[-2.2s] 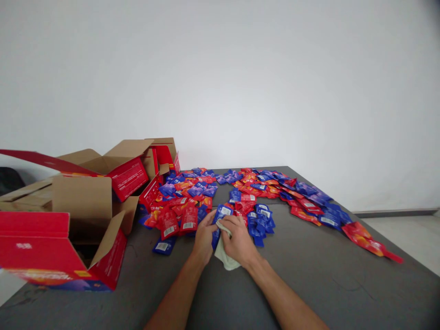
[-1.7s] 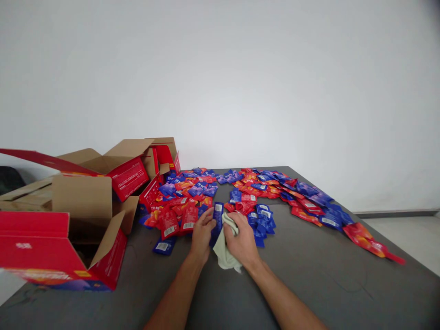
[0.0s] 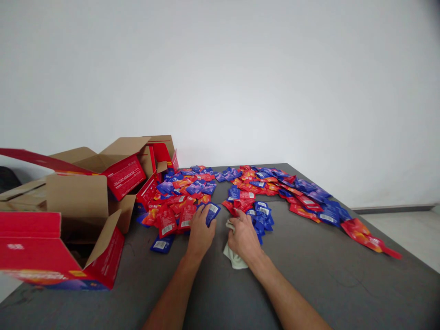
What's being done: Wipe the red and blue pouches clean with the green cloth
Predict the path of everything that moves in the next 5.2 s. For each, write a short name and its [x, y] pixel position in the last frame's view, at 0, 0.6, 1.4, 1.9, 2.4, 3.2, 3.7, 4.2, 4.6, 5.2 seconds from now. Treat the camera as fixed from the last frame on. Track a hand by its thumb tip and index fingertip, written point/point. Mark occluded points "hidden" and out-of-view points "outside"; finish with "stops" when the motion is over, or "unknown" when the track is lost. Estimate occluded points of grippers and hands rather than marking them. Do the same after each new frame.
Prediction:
green cloth: [234, 254] [227, 252] [223, 249] [232, 233] [219, 254] [219, 249] [221, 253] [220, 257] [229, 258] [235, 255]
blue pouch: [211, 214] [200, 216] [199, 219] [199, 221] [199, 221] [199, 221] [199, 221] [199, 221] [199, 221] [192, 221]
red pouch: [230, 209] [225, 209] [217, 209] [224, 218] [219, 211] [211, 212] [214, 219] [206, 213] [199, 209] hidden
left hand: [216, 220]/[213, 206] [216, 214]/[218, 222] [220, 225]/[219, 209] [222, 234]/[230, 212] [218, 228]/[220, 209] [215, 213]/[216, 208] [205, 209]/[216, 210] unknown
right hand: [233, 232]/[228, 224] [228, 230]/[221, 221] [225, 228]/[216, 220] [238, 214]/[233, 204] [220, 234]/[209, 225] [220, 229]/[217, 216] [222, 231]/[213, 225] [221, 235]/[211, 229] [228, 233]/[223, 233] [230, 230]/[228, 231]

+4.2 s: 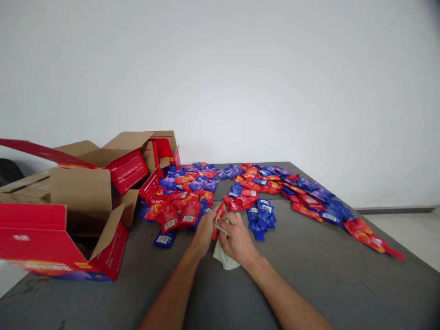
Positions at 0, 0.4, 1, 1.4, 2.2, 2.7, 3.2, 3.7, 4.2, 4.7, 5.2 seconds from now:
green cloth: [223, 253] [232, 255] [238, 251] [238, 251] [230, 252] [225, 244] [231, 234] [230, 235] [225, 240] [233, 231] [225, 249]
blue pouch: [204, 213] [204, 213] [198, 217] [197, 224] [198, 222] stops
red pouch: hidden hidden [232, 204] [232, 205] [218, 210] [223, 211] [223, 214] [223, 209] [221, 217] [226, 215] [225, 208]
right hand: [225, 231]/[215, 226] [232, 230]/[226, 229] [233, 227]/[231, 227] [232, 226]/[229, 221] [229, 227]/[220, 218] [227, 221]/[218, 215] [237, 215]/[230, 208] [236, 216]/[231, 207] [230, 220]/[222, 212] [239, 214]/[232, 205] [227, 227]/[217, 223]

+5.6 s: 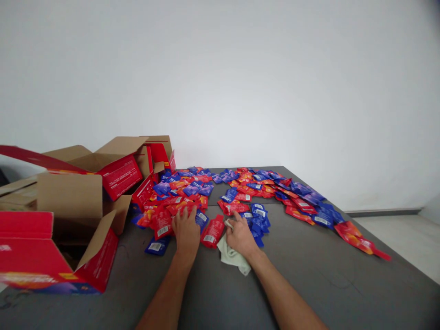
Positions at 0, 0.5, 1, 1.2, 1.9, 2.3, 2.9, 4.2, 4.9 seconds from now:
green cloth: [232, 254] [233, 255] [233, 265] [228, 257] [220, 245] [216, 251] [222, 243] [216, 256] [229, 260]
red pouch: [213, 232] [218, 224] [224, 220] [219, 218] [223, 217] [226, 210] [215, 214] [222, 212] [210, 220]
left hand: [192, 223]/[196, 206] [213, 223]/[217, 214] [215, 224]/[217, 212] [214, 223]/[213, 210] [221, 227]/[221, 215] [219, 226]/[220, 216] [212, 224]/[205, 203] [211, 212]/[217, 206] [220, 233]/[221, 220]
right hand: [231, 229]/[227, 229] [228, 227]/[228, 224] [227, 239]/[221, 237] [227, 230]/[220, 225] [226, 223]/[218, 218] [219, 228]/[211, 220] [229, 221]/[225, 213] [217, 232]/[206, 227] [228, 231]/[223, 229]

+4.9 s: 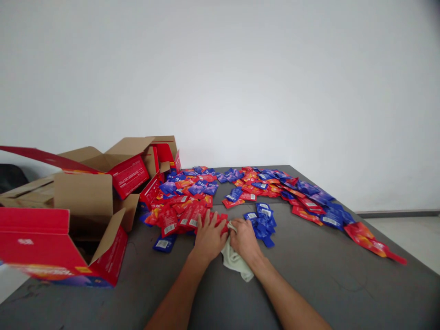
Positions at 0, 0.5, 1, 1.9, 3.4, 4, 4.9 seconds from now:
green cloth: [234, 259] [226, 264] [226, 264] [241, 248] [227, 246] [230, 245] [226, 249]
red pouch: [215, 219] [203, 222] [199, 227] hidden hidden hidden hidden
pile of red and blue pouches: [180, 219] [176, 223] [171, 229] stops
red pouch: [232, 203] [232, 203] [232, 203] [234, 206] [223, 218] [219, 217] [218, 222]
left hand: [225, 232]/[226, 219] [207, 233]/[209, 219] [192, 240]/[197, 223] [235, 215]/[232, 209] [221, 234]/[228, 212] [216, 216]/[217, 210] [217, 215]/[225, 213]
right hand: [233, 230]/[228, 228] [222, 237]/[214, 236] [224, 235]/[216, 231] [244, 223]/[239, 221] [229, 224]/[219, 217] [234, 221]/[230, 214] [228, 224]/[219, 217]

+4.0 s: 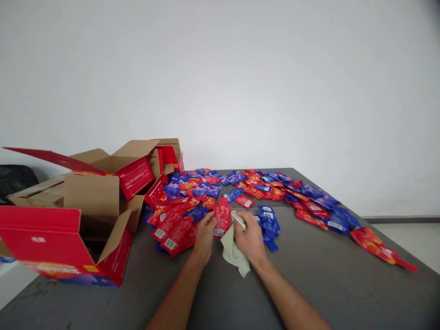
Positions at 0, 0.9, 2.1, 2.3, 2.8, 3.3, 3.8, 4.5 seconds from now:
green cloth: [233, 247] [229, 251] [237, 260] [239, 256] [244, 249] [245, 250] [241, 249] [231, 252]
red pouch: [222, 219] [222, 225] [207, 218] [204, 227] stops
blue pouch: [233, 195] [233, 195] [233, 195] [233, 195] [235, 192] [235, 207] [231, 214] [227, 219]
left hand: [220, 218]/[220, 213] [220, 217]/[229, 215] [212, 226]/[215, 220] [222, 222]/[223, 214] [239, 206]/[235, 196] [237, 218]/[232, 211] [225, 219]/[229, 215] [227, 235]/[233, 212]
right hand: [237, 223]/[233, 216] [232, 227]/[223, 219] [237, 233]/[229, 228] [241, 230]/[232, 226] [248, 225]/[241, 221] [247, 225]/[241, 220] [245, 224]/[238, 217] [234, 226]/[226, 219]

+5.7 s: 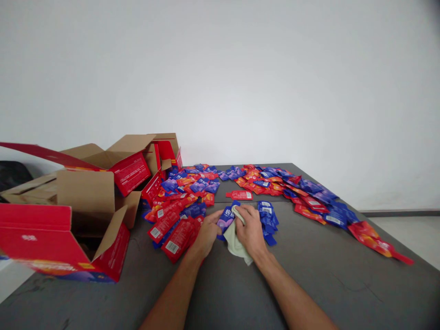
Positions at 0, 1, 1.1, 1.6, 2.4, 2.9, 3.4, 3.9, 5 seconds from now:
green cloth: [235, 240] [228, 255] [231, 244] [227, 258] [234, 256] [246, 247] [247, 249] [249, 251] [239, 237]
blue pouch: [226, 218] [222, 217] [223, 224] [222, 217] [194, 211] [194, 216] stops
blue pouch: [254, 219] [254, 219] [254, 219] [254, 219] [254, 219] [252, 218] [250, 217] [232, 224] [232, 220]
left hand: [224, 230]/[231, 211] [218, 209]/[222, 212] [221, 211]/[226, 216] [219, 211]/[225, 211] [202, 215]/[204, 206] [230, 223]/[234, 213] [250, 238]/[258, 223] [234, 247]/[241, 228] [230, 235]/[239, 210]
right hand: [240, 216]/[234, 208] [228, 228]/[216, 220] [234, 221]/[225, 213] [226, 232]/[214, 226] [232, 231]/[223, 222] [248, 220]/[242, 214] unknown

